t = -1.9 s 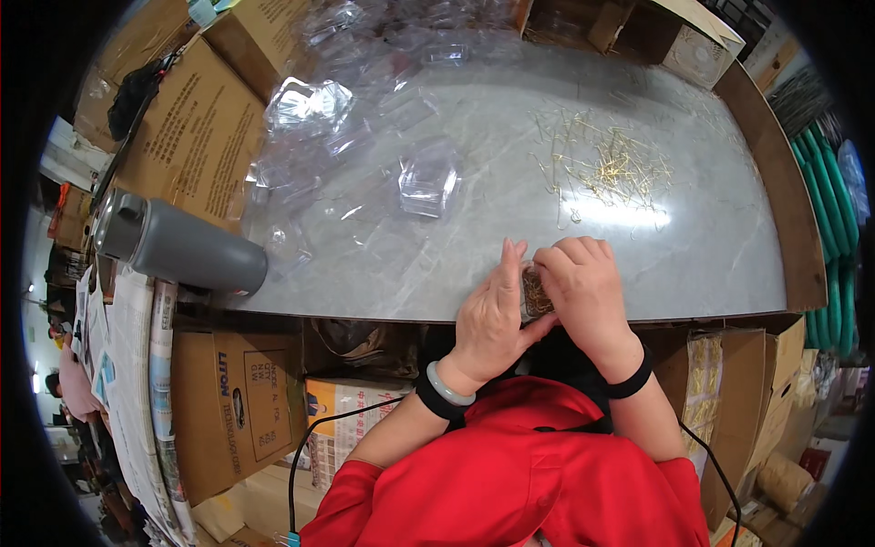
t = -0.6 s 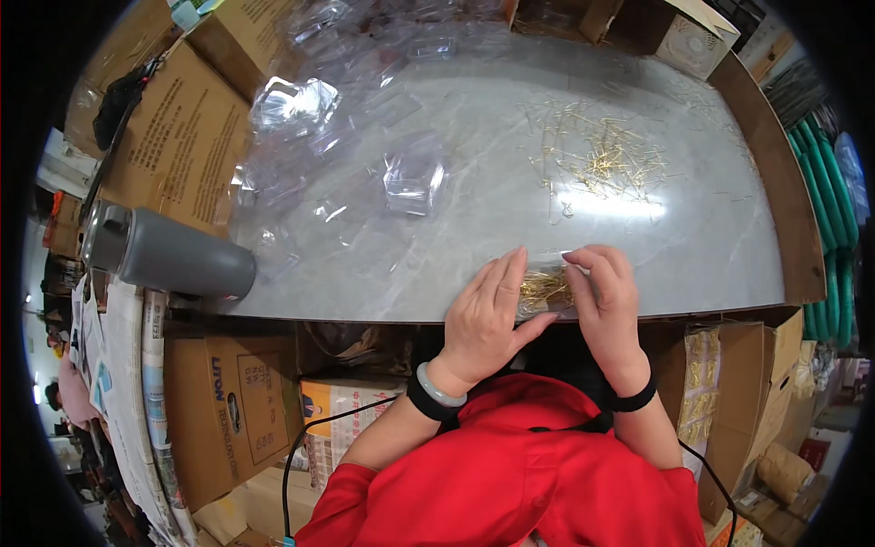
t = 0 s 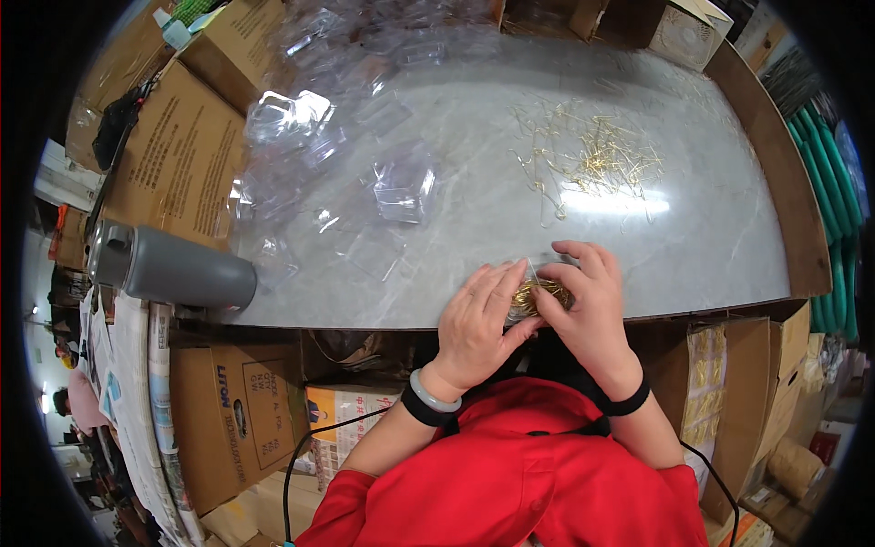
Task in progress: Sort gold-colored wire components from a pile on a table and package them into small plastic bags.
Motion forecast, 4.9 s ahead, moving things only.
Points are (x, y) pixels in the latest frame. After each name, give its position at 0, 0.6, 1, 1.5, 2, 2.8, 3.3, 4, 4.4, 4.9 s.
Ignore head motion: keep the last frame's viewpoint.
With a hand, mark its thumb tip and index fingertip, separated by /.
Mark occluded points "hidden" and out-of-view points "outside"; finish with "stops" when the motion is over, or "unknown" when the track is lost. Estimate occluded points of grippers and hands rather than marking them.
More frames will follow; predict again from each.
clear plastic tray of gold wires: (537, 294) (538, 293) (544, 289) (473, 250) (465, 250) stops
bunch of gold wire hooks: hidden hidden (602, 171) (590, 248) (581, 250) (592, 254) (590, 250) (574, 259) (568, 275) (566, 283)
left hand: (536, 319)/(520, 259) (536, 321)/(525, 267) (538, 317)/(527, 266) (475, 279)/(446, 238) (546, 332)/(555, 294) (561, 315)/(555, 266) (561, 311)/(559, 265) (560, 306)/(551, 246) (562, 310)/(553, 239) (569, 308)/(563, 243)
right hand: (548, 287)/(545, 273) (564, 286)/(558, 269) (597, 182)/(596, 166) (574, 290)/(584, 242) (571, 280)/(580, 235) (575, 284)/(584, 244) (591, 270)/(606, 235) (596, 286)/(593, 250) (590, 292)/(587, 263) (595, 287)/(581, 268)

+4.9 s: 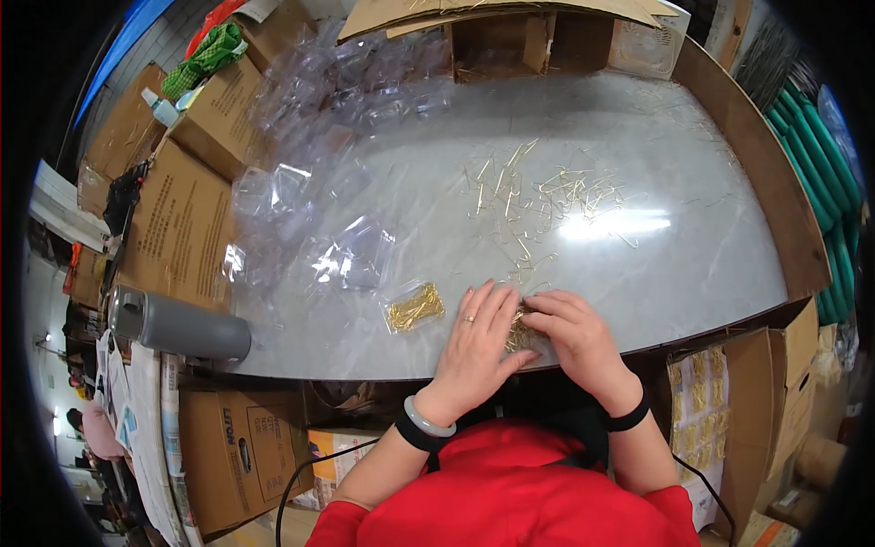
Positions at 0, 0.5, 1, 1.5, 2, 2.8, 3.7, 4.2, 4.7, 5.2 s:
bunch of gold wire hooks: (520, 330) (546, 310) (541, 312) (543, 313) (536, 320) hidden (526, 318) (535, 323) (529, 322) (524, 320)
left hand: (528, 353)/(513, 291) (525, 344)/(531, 307) (525, 344)/(526, 304) (526, 341)/(525, 302) (532, 352)/(520, 296) (498, 330)/(494, 288) (526, 350)/(519, 295) (525, 350)/(528, 299) (518, 352)/(517, 292) (499, 346)/(500, 283)
right hand: (550, 331)/(531, 315) (568, 285)/(559, 254) (566, 301)/(551, 270) (571, 307)/(561, 279) (535, 342)/(547, 286) (488, 330)/(492, 295) (567, 313)/(560, 296) (554, 339)/(534, 306) (560, 340)/(544, 283) (537, 338)/(536, 305)

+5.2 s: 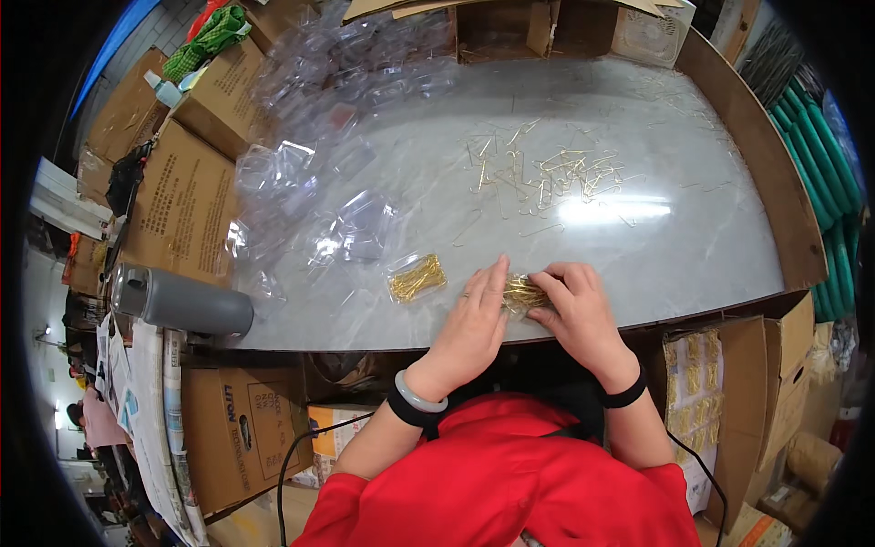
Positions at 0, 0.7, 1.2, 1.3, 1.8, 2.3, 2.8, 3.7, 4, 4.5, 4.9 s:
bunch of gold wire hooks: (524, 293) (526, 292) (533, 289) (533, 293) (537, 292) (545, 295) (528, 290) (535, 296) (541, 290) (538, 286) (529, 296)
left hand: (499, 318)/(500, 255) (484, 309)/(499, 256) (506, 314)/(508, 258) (515, 311)/(516, 257) (515, 309)/(517, 269) (526, 318)/(540, 266) (520, 311)/(517, 269) (523, 324)/(524, 265) (526, 320)/(527, 267) (526, 314)/(529, 272) (523, 317)/(525, 276)
right hand: (536, 310)/(536, 278) (534, 307)/(541, 269) (544, 313)/(546, 264) (548, 314)/(543, 274) (547, 305)/(549, 272) (555, 315)/(555, 270) (541, 303)/(533, 272) (542, 311)/(531, 272) (567, 312)/(562, 259) (551, 296)/(549, 261) (546, 283)/(529, 253)

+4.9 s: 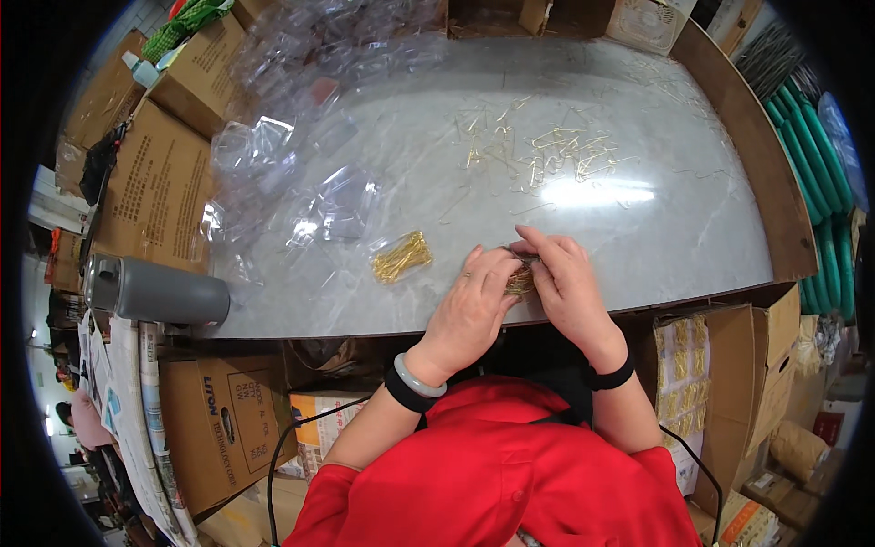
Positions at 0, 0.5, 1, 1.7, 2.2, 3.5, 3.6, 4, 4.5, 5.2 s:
bunch of gold wire hooks: (520, 278) (531, 274) (531, 279) (524, 280) (504, 280) (522, 278) (521, 277) (532, 272) (542, 275) (531, 276)
left hand: (513, 300)/(516, 257) (507, 292)/(519, 249) (510, 299)/(523, 256) (508, 298)/(515, 246) (490, 311)/(491, 233) (507, 295)/(510, 247) (509, 298)/(510, 251) (520, 298)/(524, 242) (516, 298)/(529, 257) (517, 292)/(528, 238)
right hand: (537, 265)/(520, 233) (550, 298)/(550, 245) (560, 265)/(547, 249) (542, 296)/(534, 250) (516, 297)/(515, 266) (532, 301)/(525, 253) (538, 302)/(530, 259) (550, 286)/(539, 244) (539, 308)/(553, 237) (541, 288)/(534, 255)

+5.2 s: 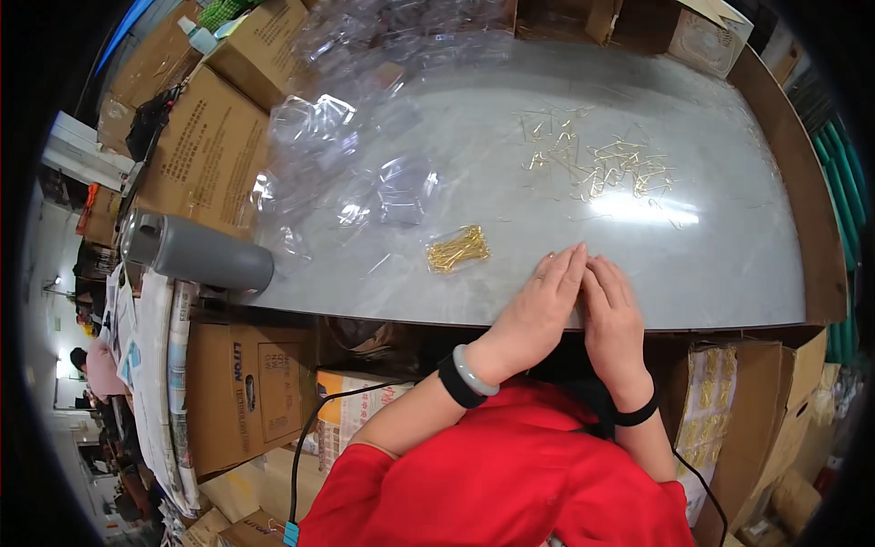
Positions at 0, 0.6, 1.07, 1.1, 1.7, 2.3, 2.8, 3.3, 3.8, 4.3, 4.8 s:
bunch of gold wire hooks: (579, 283) (569, 283) (565, 284) (563, 283) (567, 284) (510, 343) (520, 333) (544, 299) (548, 295) (554, 292) (562, 304)
clear plastic tray: hidden hidden (367, 214) (365, 215) (376, 348) (502, 348) (517, 334) (545, 301) (550, 298) (553, 297) (562, 304)
left hand: (563, 297)/(580, 245) (560, 299)/(569, 257) (378, 219)/(365, 204) (371, 216)/(358, 200) (358, 321)/(353, 329) (497, 362)/(507, 328) (519, 351)/(512, 290) (537, 333)/(528, 273) (537, 330)/(534, 280) (544, 329)/(542, 279) (548, 333)/(546, 286)
right hand: (587, 297)/(584, 263) (583, 300)/(580, 265) (588, 292)/(583, 267) (588, 292)/(583, 266) (590, 293)/(585, 268) (540, 351)/(526, 325) (545, 337)/(529, 313) (579, 308)/(570, 295) (581, 302)/(583, 277) (584, 298)/(583, 276) (557, 325)/(578, 278)

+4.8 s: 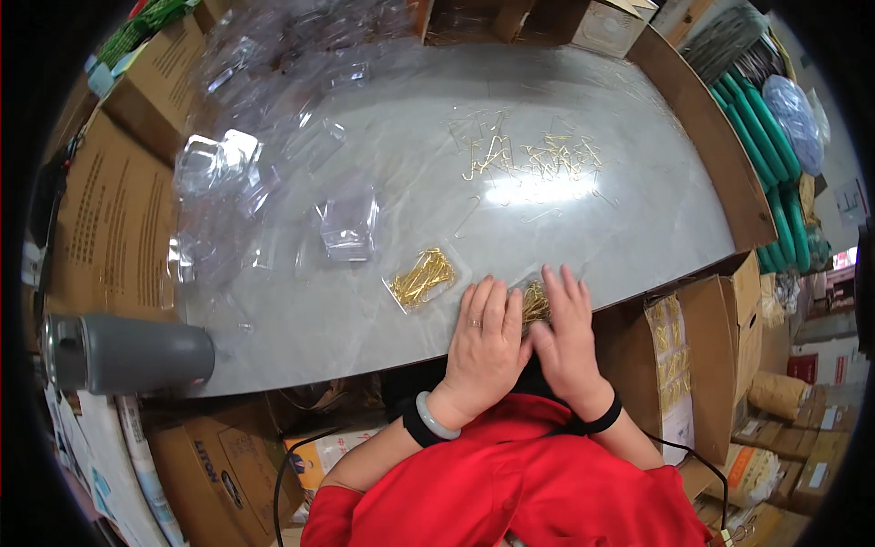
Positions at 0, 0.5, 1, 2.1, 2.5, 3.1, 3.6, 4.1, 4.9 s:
bunch of gold wire hooks: (533, 304) (531, 306) (529, 320) (555, 363) (549, 339) (574, 308) (557, 257) (585, 237) (585, 237)
clear plastic tray: (533, 304) (532, 304) (529, 315) (558, 360) (549, 339) (574, 308) (557, 257) (585, 237) (585, 237)
bunch of gold wire hooks: (561, 157) (561, 157) (561, 157) (561, 157) (561, 157) (551, 156) (601, 223) (572, 240) (542, 269)
left hand: (524, 333)/(517, 291) (523, 337)/(514, 297) (511, 348)/(492, 278) (497, 318)/(459, 249) (493, 312)/(480, 261) (520, 325)/(516, 280) (491, 292)/(498, 239) (539, 312)/(534, 275) (525, 301)/(511, 244)
right hand: (533, 324)/(543, 275) (546, 304)/(551, 269) (505, 333)/(508, 304) (522, 303)/(515, 277) (507, 296)/(509, 250) (533, 175)/(535, 132) (587, 255)/(583, 212) (577, 263)/(567, 237) (557, 281)/(552, 250)

